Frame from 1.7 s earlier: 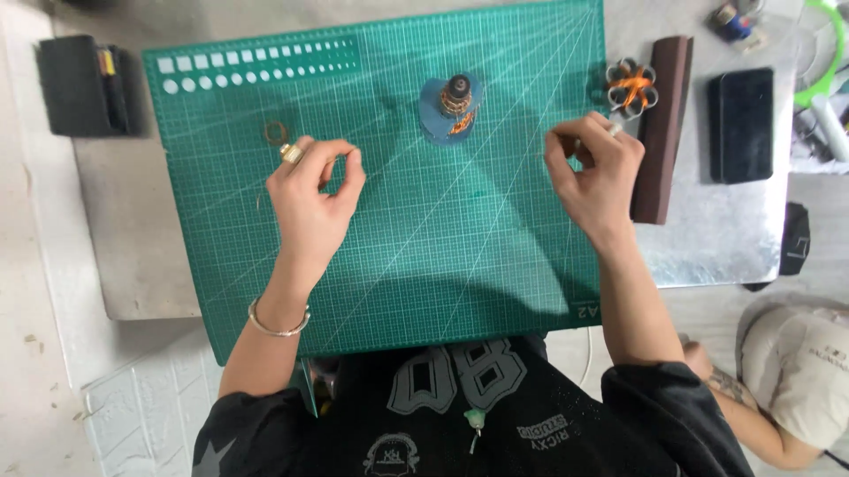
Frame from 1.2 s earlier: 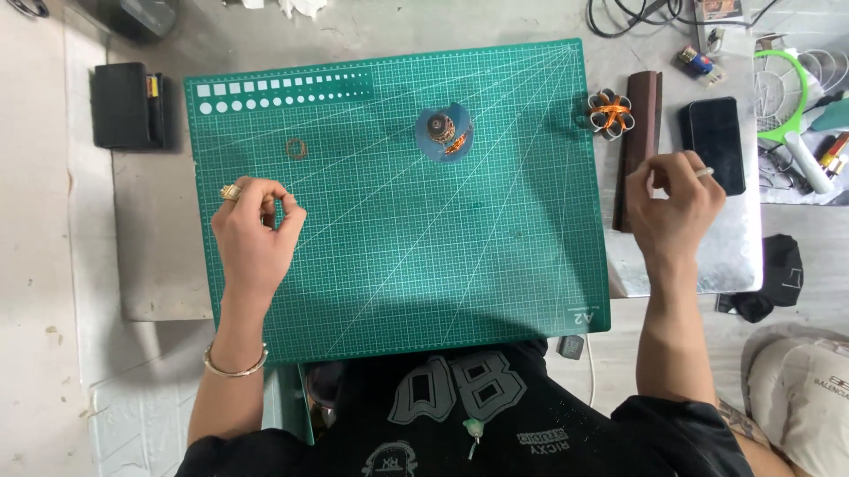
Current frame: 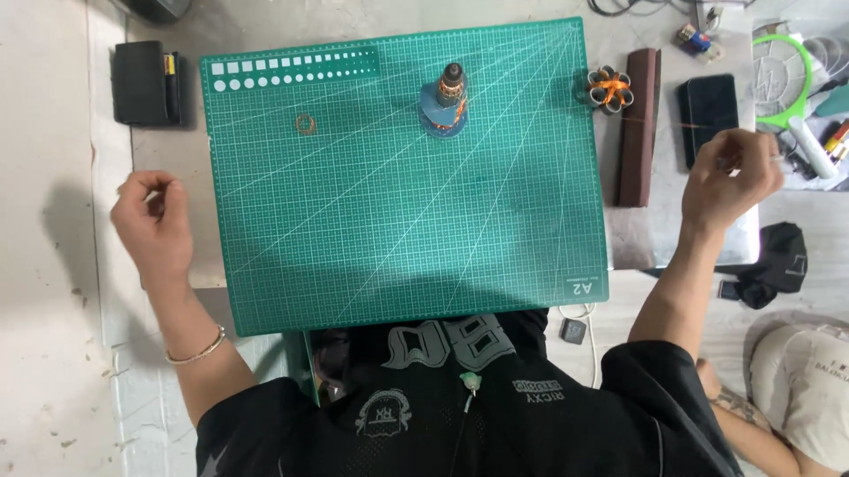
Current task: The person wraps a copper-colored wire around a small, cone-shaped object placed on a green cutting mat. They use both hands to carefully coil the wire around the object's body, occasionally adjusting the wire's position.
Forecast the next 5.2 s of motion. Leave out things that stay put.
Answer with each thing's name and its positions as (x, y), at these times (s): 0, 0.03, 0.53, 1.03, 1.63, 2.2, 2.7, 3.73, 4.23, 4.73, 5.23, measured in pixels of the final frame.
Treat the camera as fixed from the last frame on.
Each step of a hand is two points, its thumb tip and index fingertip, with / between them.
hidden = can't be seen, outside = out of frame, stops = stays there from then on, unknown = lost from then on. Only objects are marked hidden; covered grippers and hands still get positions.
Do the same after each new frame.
thin copper-colored wire: (454, 114) (454, 113) (453, 112) (453, 119) (456, 117) (460, 117) (460, 121) (462, 147) (466, 142) (467, 133) (460, 134)
left hand: (174, 185)/(177, 184) (168, 188)/(170, 187) (110, 212)/(111, 212) (108, 229)/(111, 228) (236, 125)/(261, 130) (445, 120)/(438, 119) (442, 135)/(445, 141) (464, 155)/(467, 152) (466, 152)/(469, 147) (467, 143)/(472, 138) (465, 149)/(465, 136)
right hand: (730, 141)/(718, 144) (734, 141)/(721, 145) (802, 147)/(789, 147) unknown

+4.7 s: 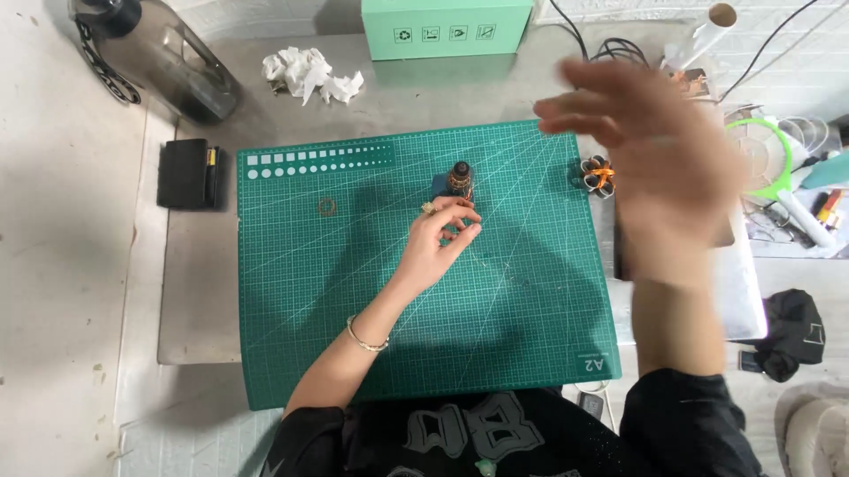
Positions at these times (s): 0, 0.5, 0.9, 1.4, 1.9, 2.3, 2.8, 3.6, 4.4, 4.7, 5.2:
cone-shaped object with blue base: (458, 184) (458, 184) (460, 193) (472, 269) stops
thin copper-colored wire: (478, 220) (471, 220) (473, 236) (484, 321) (486, 325) (481, 303) (479, 294) (479, 299) (470, 289) stops
left hand: (478, 229)/(482, 224) (476, 232)/(475, 222) (477, 236)/(478, 229) (480, 327)/(489, 319) (484, 333)/(485, 325) (485, 327)/(484, 321) (466, 300)/(469, 300) (474, 305)/(479, 303) (464, 300)/(471, 307) (460, 297)/(461, 299) (462, 299)/(470, 304)
right hand: (685, 204)/(610, 94) (475, 208)/(474, 210) (449, 215)/(452, 175) (466, 282)/(473, 256) (497, 285)/(507, 254) (479, 297)/(475, 298) (495, 291)/(490, 294) (461, 339)/(454, 334) (477, 291)/(469, 282) (482, 296)/(470, 290) (477, 292)/(470, 281)

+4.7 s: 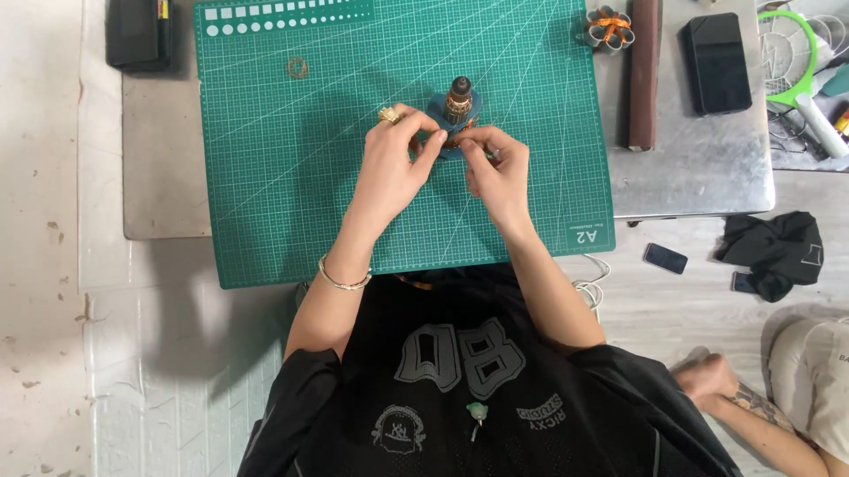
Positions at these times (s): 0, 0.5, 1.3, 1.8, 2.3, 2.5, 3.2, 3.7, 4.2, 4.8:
left hand: (440, 134)/(441, 139) (441, 136)/(450, 143) (400, 140)/(401, 146) (314, 160)/(318, 155) (424, 128)/(420, 121) (456, 136)/(449, 126) (456, 124)/(456, 129) (445, 127)/(448, 131) (441, 133)/(449, 138) (451, 133)/(453, 147)
right hand: (465, 144)/(452, 137) (460, 140)/(453, 127) (587, 131)/(590, 144) (703, 171)/(697, 179) (503, 128)/(503, 119) (465, 126)/(466, 122) (467, 125)/(465, 129) (477, 123)/(476, 134) (480, 129)/(480, 126) (480, 132)/(477, 135)

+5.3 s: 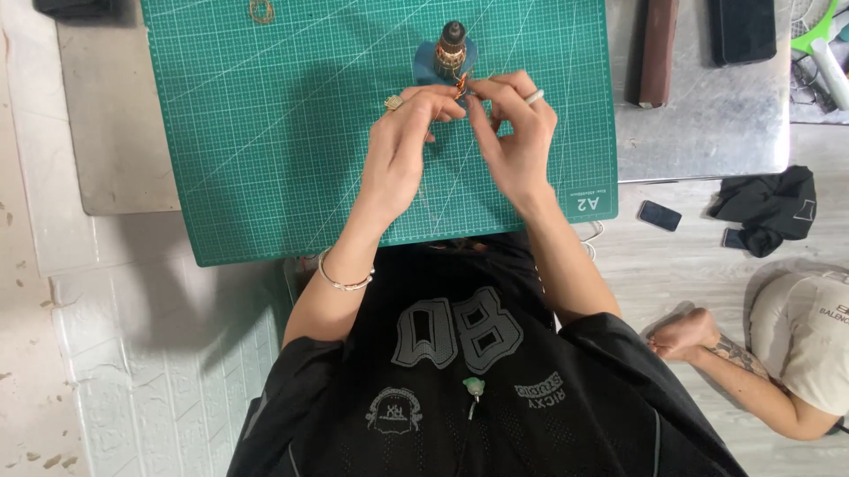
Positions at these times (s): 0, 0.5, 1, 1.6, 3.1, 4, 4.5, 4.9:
thin copper-colored wire: (462, 86) (463, 90) (451, 101) (447, 96) (453, 94) (457, 90) (450, 84) (450, 87)
left hand: (429, 104)/(463, 118) (428, 106)/(464, 111) (478, 123)/(478, 145) (477, 106)/(474, 134) (421, 111)/(425, 128) (427, 105)/(425, 90) (458, 91)/(453, 88) (448, 90)/(440, 99)
right hand: (471, 94)/(466, 89) (474, 91)/(472, 86) (453, 103)/(441, 94) (454, 97)/(445, 87) (514, 38)/(508, 56) (505, 81)/(500, 77) (465, 92)/(459, 81) (460, 73)/(464, 81)

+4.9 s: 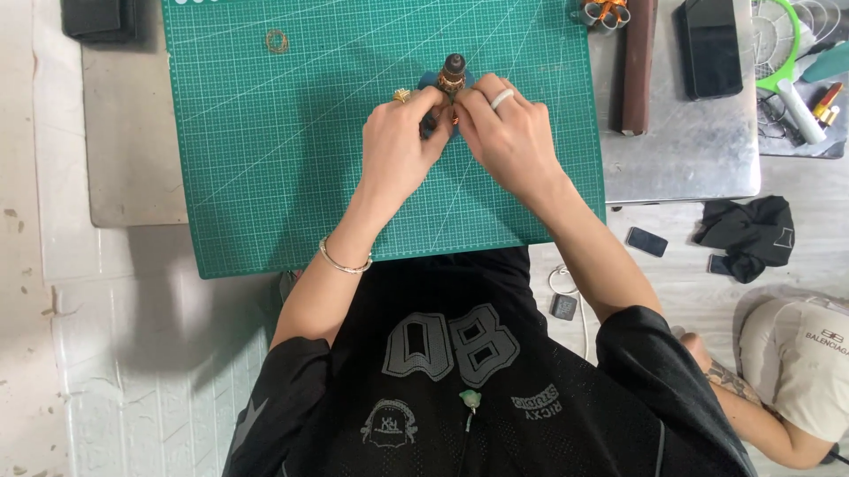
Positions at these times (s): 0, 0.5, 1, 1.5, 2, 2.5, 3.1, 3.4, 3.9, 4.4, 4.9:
left hand: (450, 111)/(443, 119) (412, 112)/(416, 119) (361, 121)/(365, 132) (274, 129)/(280, 142) (354, 121)/(358, 109) (443, 115)/(444, 120) (452, 68)/(442, 91) (475, 60)/(455, 76) (450, 134)/(435, 166) (452, 127)/(455, 105) (451, 121)/(463, 119)
right hand: (461, 95)/(465, 103) (492, 99)/(492, 109) (557, 113)/(553, 124) (647, 124)/(642, 129) (549, 155)/(560, 120) (478, 107)/(475, 109) (458, 124)/(459, 132) (458, 143)/(459, 156) (457, 151)/(462, 143) (455, 117)/(449, 105) (453, 111)/(447, 112)

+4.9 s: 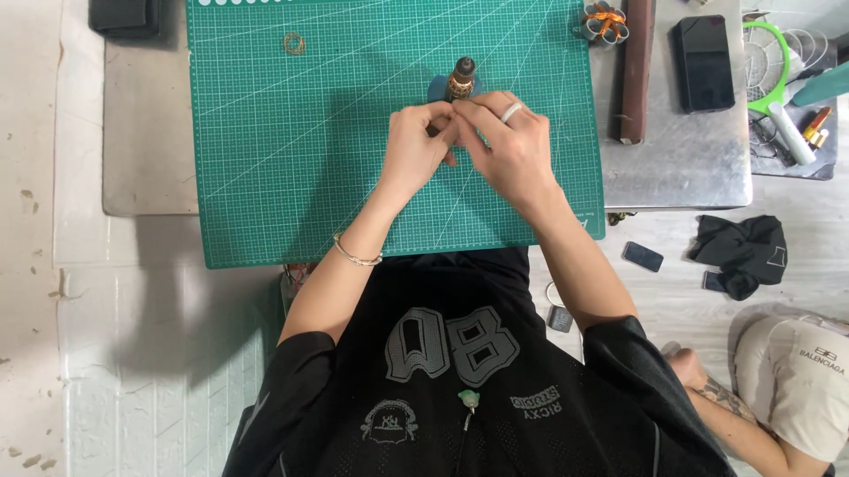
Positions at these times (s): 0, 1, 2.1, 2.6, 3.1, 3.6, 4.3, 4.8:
thin copper-colored wire: (452, 113) (461, 103) (459, 111) (461, 107) (463, 120) (466, 102) stops
left hand: (458, 121)/(470, 119) (349, 120)/(351, 134) (155, 150)/(159, 158) (113, 167)/(120, 173) (160, 194)/(162, 194) (367, 105)/(370, 103) (438, 116)/(439, 120) (422, 112)/(424, 118)
right hand: (461, 109)/(456, 109) (589, 112)/(579, 124) (776, 149)/(768, 143) (816, 159)/(812, 153) (764, 168)/(762, 172) (598, 114)/(591, 111) (493, 119)/(493, 122) (500, 125)/(498, 132)

